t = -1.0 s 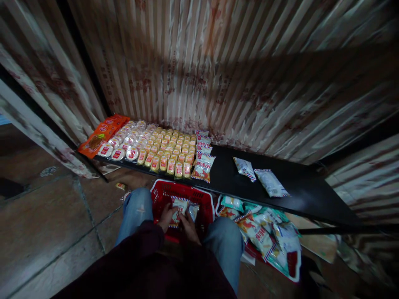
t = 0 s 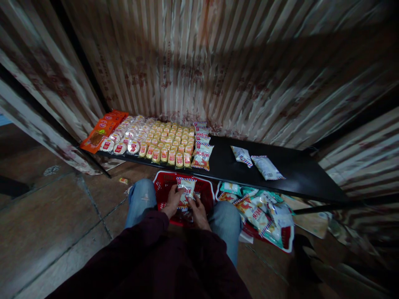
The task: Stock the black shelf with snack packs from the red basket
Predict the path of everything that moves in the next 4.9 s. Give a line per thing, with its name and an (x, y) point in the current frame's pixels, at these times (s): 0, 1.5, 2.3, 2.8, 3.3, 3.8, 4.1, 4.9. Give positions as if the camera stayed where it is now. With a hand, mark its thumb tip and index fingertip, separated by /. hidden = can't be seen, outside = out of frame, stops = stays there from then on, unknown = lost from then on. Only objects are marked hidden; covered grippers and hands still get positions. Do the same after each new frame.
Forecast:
white snack pack with striped edges: (185, 190) (192, 184) (193, 183) (197, 183) (193, 188) (192, 187) (192, 188) (200, 187)
left hand: (184, 189)/(182, 187) (186, 184)/(187, 184) (187, 184)/(185, 181) (192, 188)/(191, 182) (193, 185)/(191, 182) (191, 188)/(190, 183) (192, 189)/(192, 183) (192, 193)/(194, 185)
right hand: (190, 198)/(190, 192) (198, 194)/(195, 192) (197, 195)/(197, 189) (196, 197)/(202, 188) (190, 204)/(195, 189) (197, 201)/(201, 188) (196, 200)/(199, 188) (198, 197)/(200, 188)

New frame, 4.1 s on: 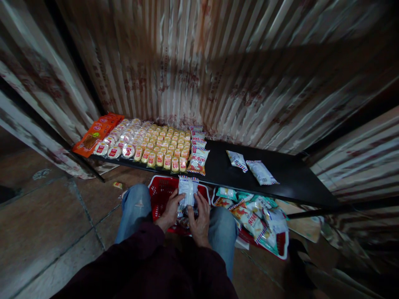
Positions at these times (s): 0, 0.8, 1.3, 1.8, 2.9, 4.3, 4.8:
white snack pack with striped edges: (187, 194) (196, 193) (198, 191) (200, 190) (216, 182) (224, 166) (222, 158)
left hand: (187, 195)/(187, 189) (187, 199)/(189, 190) (189, 198)/(190, 193) (191, 196)/(190, 188) (212, 186)/(208, 181) (221, 176)/(217, 166) (221, 165)/(218, 158)
right hand: (191, 207)/(195, 194) (193, 203)/(195, 194) (200, 201)/(200, 193) (201, 201)/(200, 193) (219, 190)/(218, 183) (228, 174)/(231, 172) (226, 164)/(226, 164)

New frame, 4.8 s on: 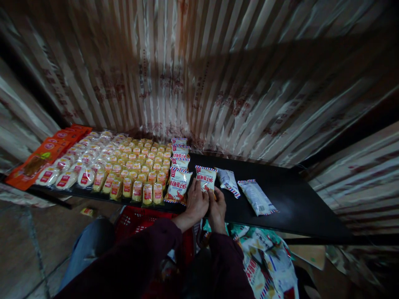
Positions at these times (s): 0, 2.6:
white snack pack with striped edges: (206, 180) (197, 151)
right hand: (210, 190)/(212, 187) (203, 159)/(202, 157)

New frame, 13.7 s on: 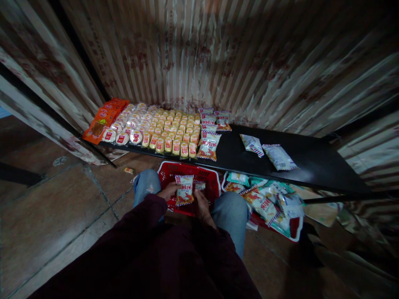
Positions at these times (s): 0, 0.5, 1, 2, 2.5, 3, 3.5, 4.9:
white snack pack with striped edges: (185, 190) (187, 191) (187, 191) (189, 192) (191, 184) (187, 187) (183, 189) (190, 186)
right hand: (196, 191)/(193, 190) (192, 193)/(192, 192) (189, 195)/(189, 190) (191, 194)/(192, 191) (190, 193)/(194, 186) (190, 193)/(190, 187) (191, 193)/(189, 189) (195, 191)/(194, 186)

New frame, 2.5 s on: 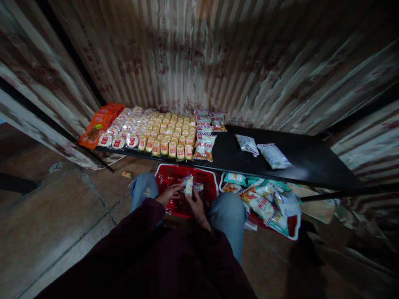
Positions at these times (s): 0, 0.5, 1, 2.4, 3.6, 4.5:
white snack pack with striped edges: (188, 186) (184, 189) (180, 191) (187, 188) stops

